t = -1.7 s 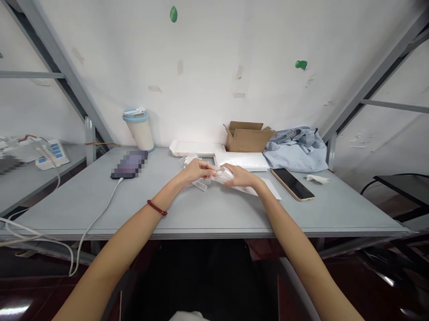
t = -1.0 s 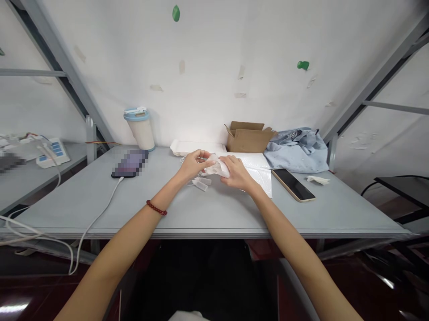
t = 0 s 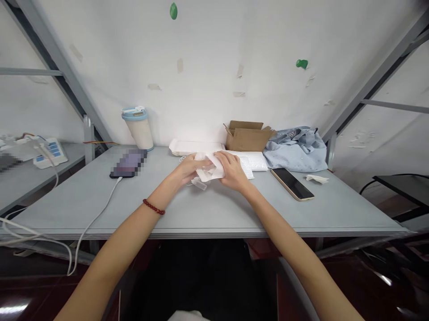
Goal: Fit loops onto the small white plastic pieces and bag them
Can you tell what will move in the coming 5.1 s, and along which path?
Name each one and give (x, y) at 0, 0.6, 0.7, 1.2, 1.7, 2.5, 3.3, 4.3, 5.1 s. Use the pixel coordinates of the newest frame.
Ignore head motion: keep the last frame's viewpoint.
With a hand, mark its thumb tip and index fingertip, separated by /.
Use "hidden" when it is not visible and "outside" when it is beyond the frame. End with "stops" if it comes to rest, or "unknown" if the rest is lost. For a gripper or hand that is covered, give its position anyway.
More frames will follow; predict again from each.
white bubble mailer: (228, 167) (227, 167) (227, 167) (234, 162) (248, 167) (242, 155) (245, 155) (246, 152) (253, 155)
left hand: (213, 165)/(210, 161) (213, 174)/(209, 169) (213, 171)/(210, 166) (205, 150)/(207, 151) (215, 166)/(221, 163) (224, 154)/(218, 152) (199, 151)/(199, 148) (209, 150)/(212, 147) (230, 162)/(232, 154)
right hand: (218, 173)/(213, 155) (218, 176)/(211, 157) (216, 175)/(210, 155) (226, 166)/(214, 156) (220, 162)/(219, 163) (238, 164)/(237, 150) (235, 166)/(238, 147) (247, 157)/(239, 152) (244, 160)/(237, 150)

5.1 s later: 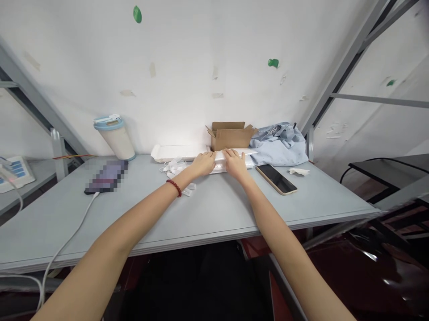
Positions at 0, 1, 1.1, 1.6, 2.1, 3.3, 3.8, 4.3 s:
white bubble mailer: (178, 152) (181, 150) (180, 150) (154, 129) (187, 161) (211, 173) (219, 172) (221, 172)
small white plastic piece with loop: (191, 186) (191, 186) (191, 186) (191, 186) (191, 186) (191, 186) (191, 186) (172, 155)
left hand: (215, 163)/(216, 155) (183, 156)/(185, 157) (183, 155)/(184, 155) (164, 135)/(167, 135) (203, 173)/(205, 175) (192, 168)/(190, 170) (189, 188)/(192, 186) (172, 152)/(170, 149)
right hand: (229, 161)/(222, 151) (228, 162)/(220, 151) (229, 162)/(220, 153) (227, 162)/(220, 152) (212, 164)/(207, 162) (200, 181)/(195, 158) (210, 170)/(208, 157) (210, 169)/(209, 158)

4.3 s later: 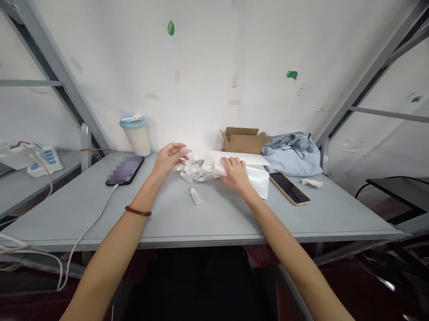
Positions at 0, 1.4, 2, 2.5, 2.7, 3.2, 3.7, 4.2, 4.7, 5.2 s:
small white plastic piece with loop: (195, 196) (201, 194) (203, 162) (203, 163) (204, 163) hidden hidden hidden hidden hidden
left hand: (190, 153)/(188, 149) (201, 203)/(208, 199) (202, 161)/(200, 156) (204, 164)/(197, 163) (203, 164)/(198, 164) (204, 170)/(205, 167) (203, 164)/(205, 160) (188, 171)/(189, 170) (189, 171)/(188, 173) (186, 162)/(185, 168)
right hand: (222, 172)/(222, 161) (225, 171)/(225, 159) (222, 173)/(222, 162) (223, 172)/(222, 160) (224, 171)/(223, 159) (223, 172)/(222, 161) (219, 174)/(218, 163) (223, 173)/(221, 162) (222, 183)/(216, 171) (235, 184)/(225, 165)

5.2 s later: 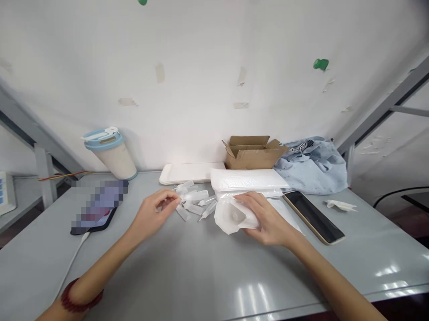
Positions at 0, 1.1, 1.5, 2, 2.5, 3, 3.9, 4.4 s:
white bubble mailer: (260, 216) (257, 231) (256, 232) (249, 227) (247, 223) (274, 219) (266, 220) (266, 220)
left hand: (180, 199)/(179, 206) (223, 242)/(212, 244) (223, 243)/(214, 242) (217, 230)/(213, 229) (209, 218)/(201, 238) (229, 233)/(226, 239) (189, 189)/(188, 192) (183, 179)/(182, 179)
right hand: (248, 226)/(234, 200) (237, 250)/(220, 229) (236, 251)/(219, 232) (238, 237)/(218, 217) (230, 233)/(217, 223) (242, 220)/(239, 221) (252, 246)/(237, 215) (251, 250)/(233, 220)

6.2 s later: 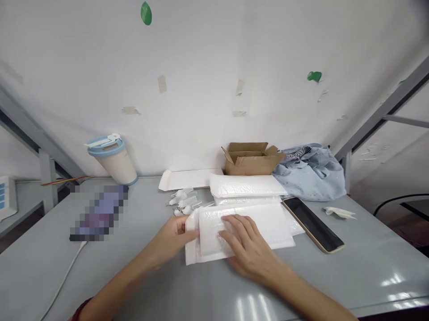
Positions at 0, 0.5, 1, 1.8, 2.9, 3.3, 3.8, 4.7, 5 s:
white bubble mailer: (240, 232) (247, 237) (261, 229) (255, 241) (259, 236) (258, 235) (253, 242) (257, 232) (257, 232)
small white plastic piece with loop: hidden hidden (205, 228) (208, 236) hidden hidden hidden hidden hidden
small white plastic piece with loop: (193, 214) (193, 214) (193, 214) (193, 214) (195, 213) (201, 223) hidden hidden hidden
small white plastic piece with loop: (183, 217) (183, 217) (183, 217) (183, 217) (183, 217) (183, 217) (183, 217) (185, 219) (190, 227)
right hand: (231, 247)/(221, 233) (229, 258)/(216, 229) (241, 234)/(230, 213) (234, 247)/(220, 225) (237, 237)/(226, 216) (236, 239)/(225, 218) (233, 250)/(218, 232) (238, 239)/(225, 216) (238, 239)/(226, 217)

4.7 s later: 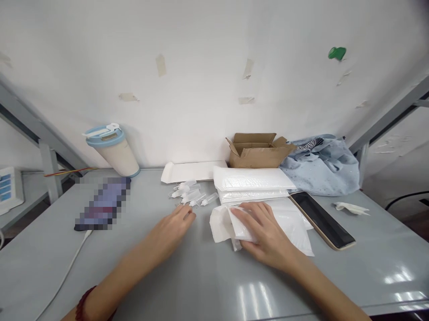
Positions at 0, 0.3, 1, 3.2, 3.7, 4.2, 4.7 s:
white bubble mailer: (263, 228) (264, 228) (261, 234) (237, 238) (239, 239) (246, 231) (273, 215)
small white plastic piece with loop: (188, 212) (193, 221) (213, 234) hidden hidden hidden hidden
left hand: (184, 223)/(193, 227) (188, 225)/(197, 222) (208, 239)/(212, 234) (212, 240)/(215, 243) (219, 239)/(217, 254) (229, 273)/(235, 248) (232, 227)/(232, 235)
right hand: (243, 234)/(230, 211) (242, 234)/(231, 212) (241, 239)/(226, 216) (241, 242)/(217, 228) (242, 244)/(227, 224) (245, 247)/(229, 233) (263, 232)/(253, 226)

